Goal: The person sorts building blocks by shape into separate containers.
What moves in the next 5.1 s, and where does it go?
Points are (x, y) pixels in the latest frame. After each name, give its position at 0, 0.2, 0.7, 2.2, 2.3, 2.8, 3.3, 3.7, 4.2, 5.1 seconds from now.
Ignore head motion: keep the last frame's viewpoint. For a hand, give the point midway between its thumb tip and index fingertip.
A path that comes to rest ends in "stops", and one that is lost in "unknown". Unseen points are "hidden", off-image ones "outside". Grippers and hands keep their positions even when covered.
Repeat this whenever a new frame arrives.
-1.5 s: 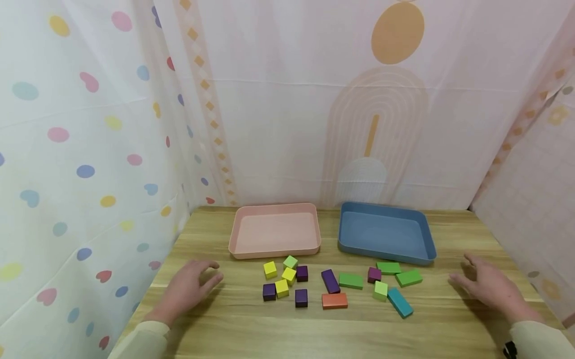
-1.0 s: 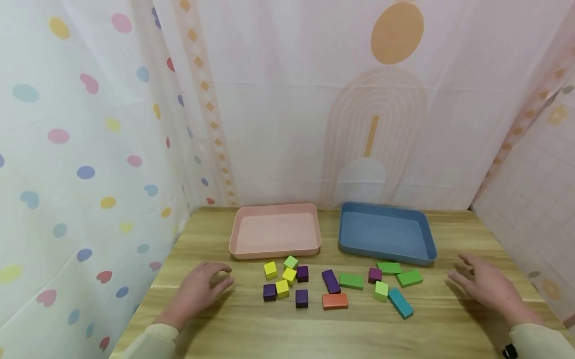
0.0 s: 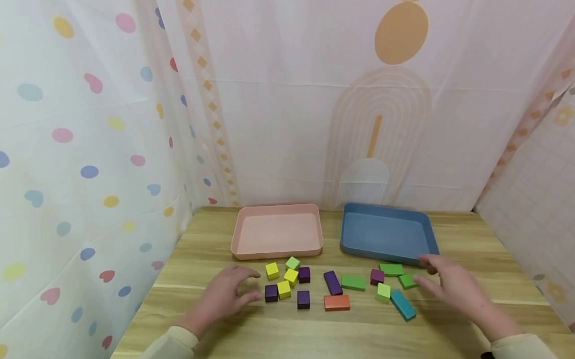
left hand: (249, 284) (251, 287) (255, 289) (262, 292) (262, 292) (262, 292) (261, 292) (262, 292) (262, 292) (258, 289)
right hand: (399, 266) (387, 273) (368, 288) (344, 310) (342, 310) (333, 305) (316, 275) (308, 257) stops

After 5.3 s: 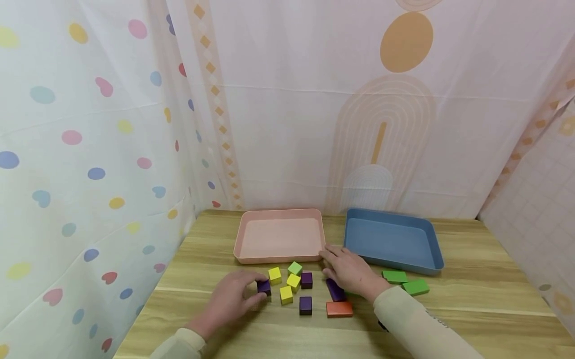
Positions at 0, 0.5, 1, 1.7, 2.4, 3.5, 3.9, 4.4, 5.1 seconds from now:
dark purple cube: (263, 288) (257, 258) (260, 245) (252, 241) (249, 245) stops
left hand: (254, 286) (247, 257) (250, 245) (243, 239) (237, 242) (240, 247) (250, 259) (263, 272) (266, 274)

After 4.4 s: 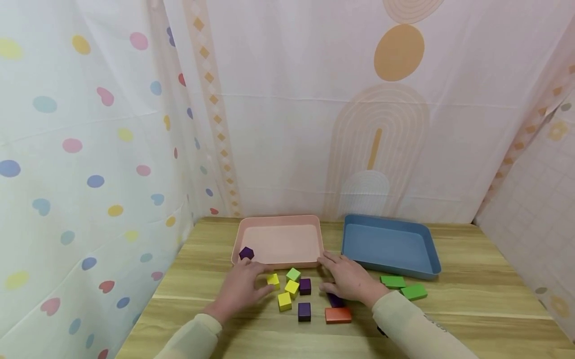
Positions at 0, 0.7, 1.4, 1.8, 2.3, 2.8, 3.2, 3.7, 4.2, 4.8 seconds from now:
yellow cube: (273, 281) (273, 282) (274, 282) (272, 278) (266, 255) (263, 249) (260, 251) stops
left hand: (261, 277) (264, 280) (264, 279) (263, 274) (257, 255) (254, 248) (251, 250) stops

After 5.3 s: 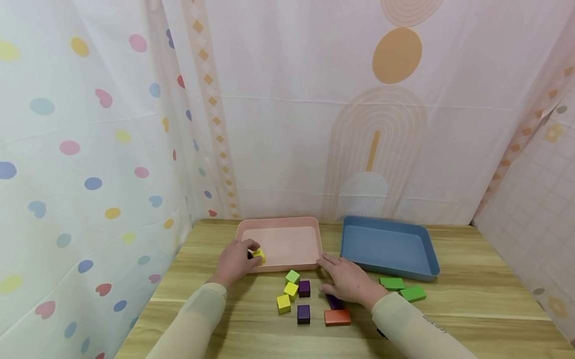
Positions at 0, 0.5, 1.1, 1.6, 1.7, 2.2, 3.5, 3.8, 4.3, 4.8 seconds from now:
yellow cube: (284, 304) (284, 304) (284, 304) (284, 304) (284, 304) (283, 303) (274, 255) (270, 250) (272, 252) (273, 255)
left hand: (249, 252) (258, 256) (266, 281) (273, 301) (273, 303) (274, 302) (264, 254) (261, 250) (263, 252) (263, 254)

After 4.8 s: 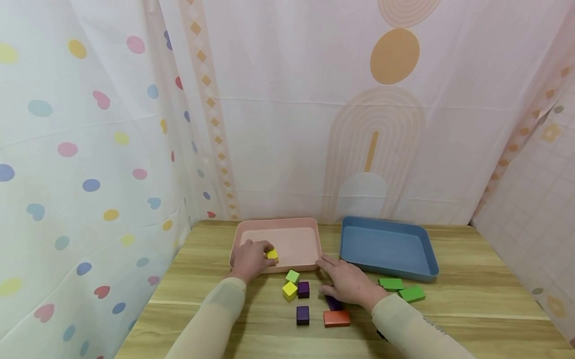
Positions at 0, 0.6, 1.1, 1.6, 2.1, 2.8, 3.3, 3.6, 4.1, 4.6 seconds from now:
yellow cube: (289, 290) (289, 290) (289, 290) (289, 290) (290, 290) (290, 290) (283, 270) (285, 254) (283, 253) (278, 254)
left hand: (262, 255) (262, 254) (271, 274) (279, 288) (281, 291) (281, 290) (274, 270) (275, 255) (274, 252) (268, 253)

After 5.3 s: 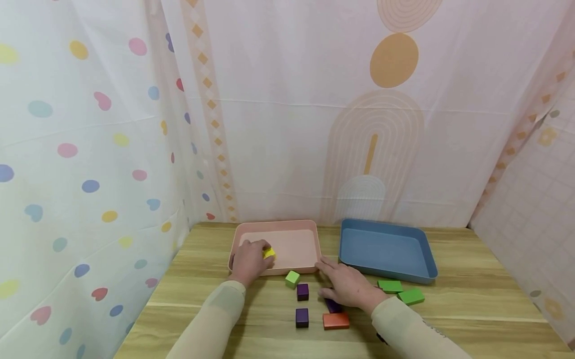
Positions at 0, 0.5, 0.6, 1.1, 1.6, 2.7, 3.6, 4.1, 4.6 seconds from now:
dark purple cube: (302, 318) (302, 318) (302, 318) (302, 318) (302, 318) (302, 318) (303, 319) (301, 311) (294, 282)
left hand: (259, 251) (269, 260) (273, 269) (287, 299) (293, 314) (292, 318) (293, 317) (291, 309) (283, 280)

